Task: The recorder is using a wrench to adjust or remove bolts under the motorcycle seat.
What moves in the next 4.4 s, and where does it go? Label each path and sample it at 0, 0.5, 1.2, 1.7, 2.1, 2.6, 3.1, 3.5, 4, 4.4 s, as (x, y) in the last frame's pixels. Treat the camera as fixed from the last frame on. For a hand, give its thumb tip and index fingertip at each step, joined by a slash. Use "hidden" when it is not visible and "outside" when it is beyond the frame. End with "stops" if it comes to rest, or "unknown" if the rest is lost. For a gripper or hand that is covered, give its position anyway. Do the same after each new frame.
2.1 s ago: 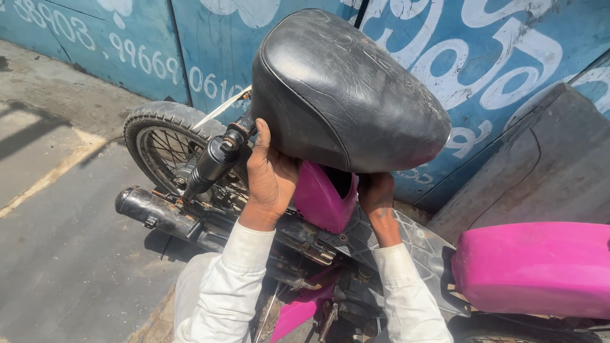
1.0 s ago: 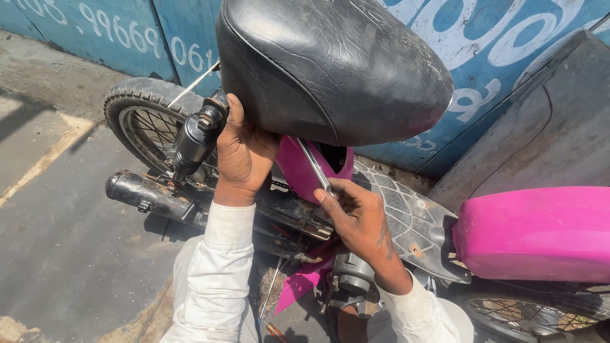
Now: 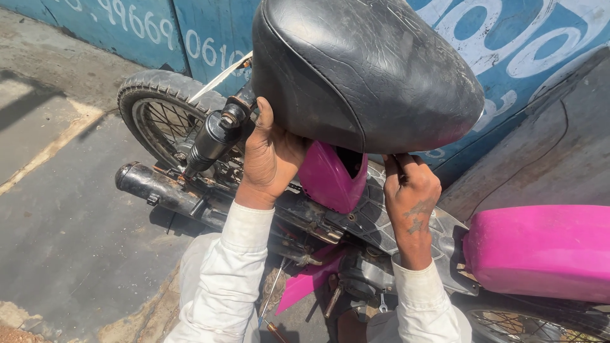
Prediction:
silver ring wrench: hidden hidden hidden (374, 158) (341, 174) (332, 174) (352, 170) (360, 165) hidden hidden
left hand: (259, 101)/(295, 83) (258, 101)/(295, 83) (253, 94)/(288, 78) (250, 102)/(287, 81) (255, 104)/(289, 85) (252, 106)/(290, 85) (251, 107)/(287, 82) (250, 108)/(291, 86) (249, 108)/(286, 86) (251, 114)/(294, 89)
right hand: (388, 155)/(393, 151) (389, 152)/(389, 153) (377, 137)/(375, 131) (376, 166)/(384, 161) (340, 201)/(350, 192) (334, 200)/(347, 195) (355, 188)/(369, 185) (362, 181)/(375, 173) (380, 157)/(386, 153) (374, 133)/(383, 127)

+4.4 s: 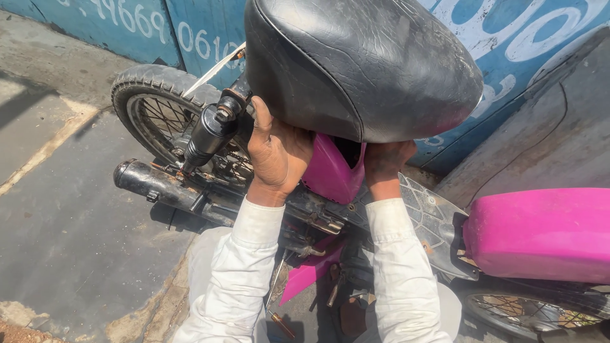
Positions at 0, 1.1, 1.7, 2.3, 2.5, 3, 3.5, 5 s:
silver ring wrench: hidden (334, 164) (319, 166) (322, 169) (323, 150) (325, 151) (343, 158) (376, 144)
left hand: (253, 102)/(294, 77) (220, 101)/(297, 78) (237, 110)/(295, 76) (331, 128)/(331, 102) (358, 128)/(341, 104) (363, 144)/(346, 126) (320, 141)/(342, 145) (276, 95)/(295, 75)
right hand: (374, 121)/(383, 114) (335, 186)/(346, 186) (315, 201)/(323, 194) (438, 140)/(434, 144) (482, 95)/(481, 63) (466, 86)/(474, 46) (464, 86)/(472, 47) (371, 138)/(390, 138)

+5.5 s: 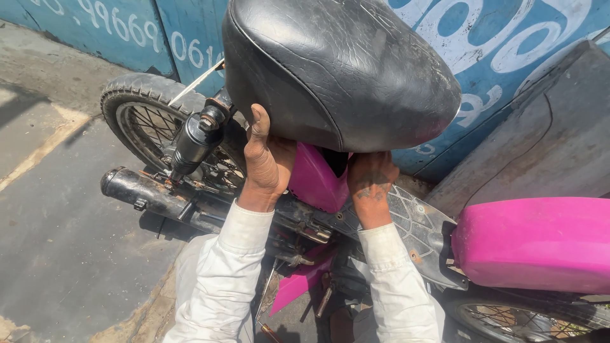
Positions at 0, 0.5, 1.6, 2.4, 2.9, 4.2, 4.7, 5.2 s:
silver ring wrench: hidden hidden (321, 173) (330, 168) (337, 182) hidden hidden hidden
left hand: (252, 114)/(273, 89) (254, 114)/(274, 90) (229, 105)/(264, 84) (374, 158)/(344, 124) (311, 151)/(333, 163) (373, 148)/(349, 110) (247, 122)/(263, 95) (229, 116)/(267, 89)
right hand: (360, 149)/(367, 146) (351, 134)/(351, 118) (309, 200)/(320, 206) (476, 99)/(455, 90) (462, 80)/(443, 57) (447, 114)/(424, 101) (372, 160)/(367, 154) (363, 157)/(359, 158)

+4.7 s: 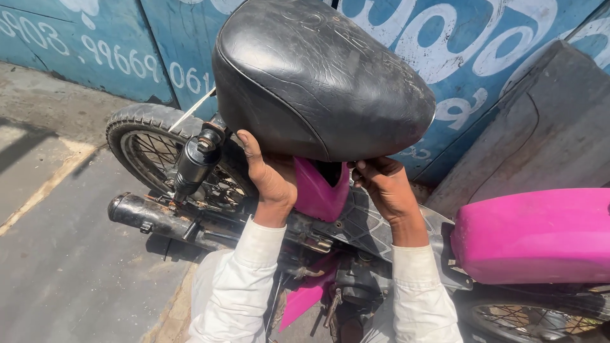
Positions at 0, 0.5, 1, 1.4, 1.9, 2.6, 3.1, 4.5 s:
silver ring wrench: hidden hidden (278, 186) (287, 185) (279, 178) (295, 172) (314, 173) (395, 159)
left hand: (239, 137)/(254, 112) (221, 132)/(256, 107) (200, 133)/(263, 111) (203, 135)/(255, 102) (307, 160)/(300, 140) (323, 170)/(300, 194) (332, 166)/(337, 166) (346, 153)/(338, 132)
right hand: (360, 164)/(356, 159) (351, 162)/(349, 164) (276, 216)/(279, 176) (292, 206)/(290, 175) (447, 120)/(446, 111) (440, 91)/(416, 65) (430, 97)/(405, 74) (415, 160)/(409, 158)

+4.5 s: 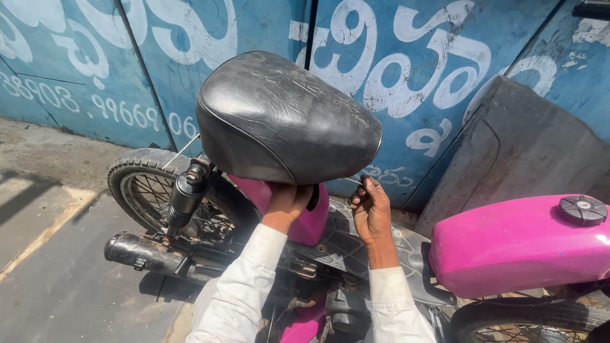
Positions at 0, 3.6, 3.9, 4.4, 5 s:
silver ring wrench: (353, 180) hidden hidden hidden (326, 196)
left hand: (314, 178)/(307, 161) (278, 173)/(291, 154) (247, 188)/(280, 156) (236, 188)/(264, 158) (231, 189)/(277, 156)
right hand: (369, 180)/(365, 179) (334, 192)/(344, 183) (330, 175)/(332, 168) (325, 180)/(335, 175) (323, 202)/(336, 211)

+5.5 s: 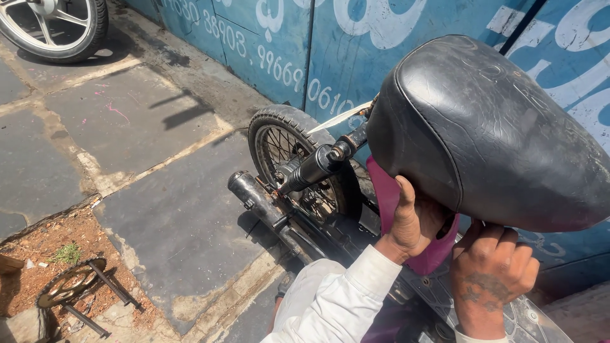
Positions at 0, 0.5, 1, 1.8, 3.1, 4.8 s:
left hand: (396, 176)/(451, 164) (404, 180)/(452, 165) (406, 179)/(447, 167) (460, 203)/(460, 187) (451, 206)/(456, 186) (352, 232)/(352, 215)
right hand: (478, 219)/(491, 237) (474, 225)/(487, 241) (478, 225)/(487, 237) (473, 220)/(484, 235) (459, 214)/(487, 229) unknown

